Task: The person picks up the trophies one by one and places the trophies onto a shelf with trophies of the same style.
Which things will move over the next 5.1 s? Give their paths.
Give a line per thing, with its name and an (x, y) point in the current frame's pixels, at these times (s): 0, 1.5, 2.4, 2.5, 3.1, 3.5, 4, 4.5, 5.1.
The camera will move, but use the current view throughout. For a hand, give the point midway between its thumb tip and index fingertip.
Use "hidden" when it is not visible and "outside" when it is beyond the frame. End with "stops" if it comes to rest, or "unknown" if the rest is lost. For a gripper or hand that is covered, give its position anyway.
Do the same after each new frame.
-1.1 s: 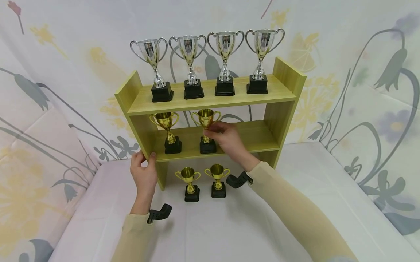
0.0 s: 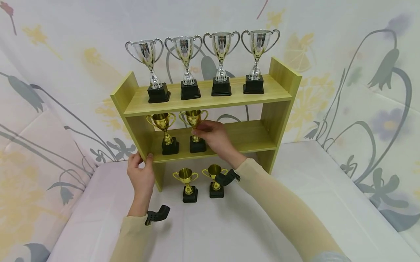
right hand: (195, 131) (193, 130) (204, 132) (206, 133) (212, 140) (214, 145) (216, 154) (221, 160) (221, 168)

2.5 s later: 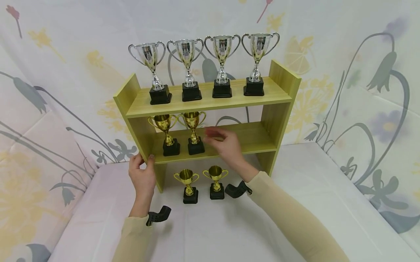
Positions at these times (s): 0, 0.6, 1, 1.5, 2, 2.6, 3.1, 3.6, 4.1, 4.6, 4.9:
right hand: (207, 134) (213, 141) (214, 146) (217, 155) (221, 161) (222, 169) (220, 170) (218, 175) (217, 181) stops

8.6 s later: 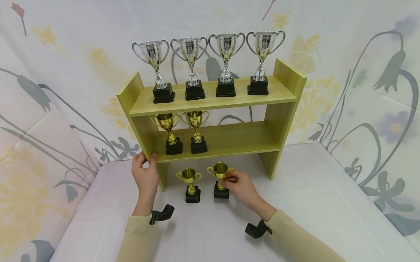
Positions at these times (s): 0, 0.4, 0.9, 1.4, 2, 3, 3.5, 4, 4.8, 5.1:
small gold trophy with black base: (221, 180) (221, 179) (221, 179) (221, 177) (222, 176) (225, 170) (228, 163) (231, 157) (235, 151) (236, 150)
left hand: (155, 151) (155, 151) (155, 151) (155, 151) (156, 151) (154, 150) (153, 151) (153, 151) (150, 148) (148, 145)
right hand: (222, 181) (222, 181) (222, 181) (221, 179) (222, 176) (226, 171) (228, 164) (232, 159) (235, 152) (236, 151)

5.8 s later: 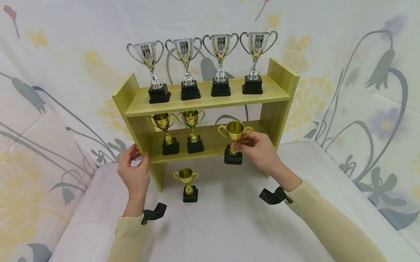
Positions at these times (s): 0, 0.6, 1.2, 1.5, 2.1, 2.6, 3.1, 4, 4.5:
small gold trophy with black base: (234, 142) (233, 137) (231, 134) (230, 132) (230, 130) (228, 128) (229, 128) (224, 127) (221, 128)
right hand: (234, 144) (234, 138) (231, 134) (230, 132) (231, 130) (229, 128) (230, 127) (225, 125) (222, 126)

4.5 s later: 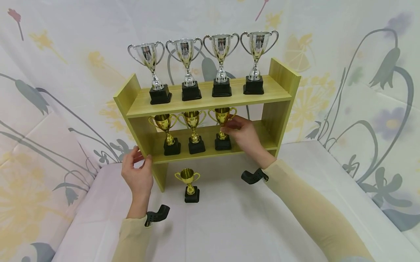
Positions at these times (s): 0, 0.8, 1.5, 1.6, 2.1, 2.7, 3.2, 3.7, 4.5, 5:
right hand: (224, 126) (222, 126) (225, 125) (226, 125) (231, 128) (230, 135) (226, 144) (218, 154) (207, 167) (202, 174)

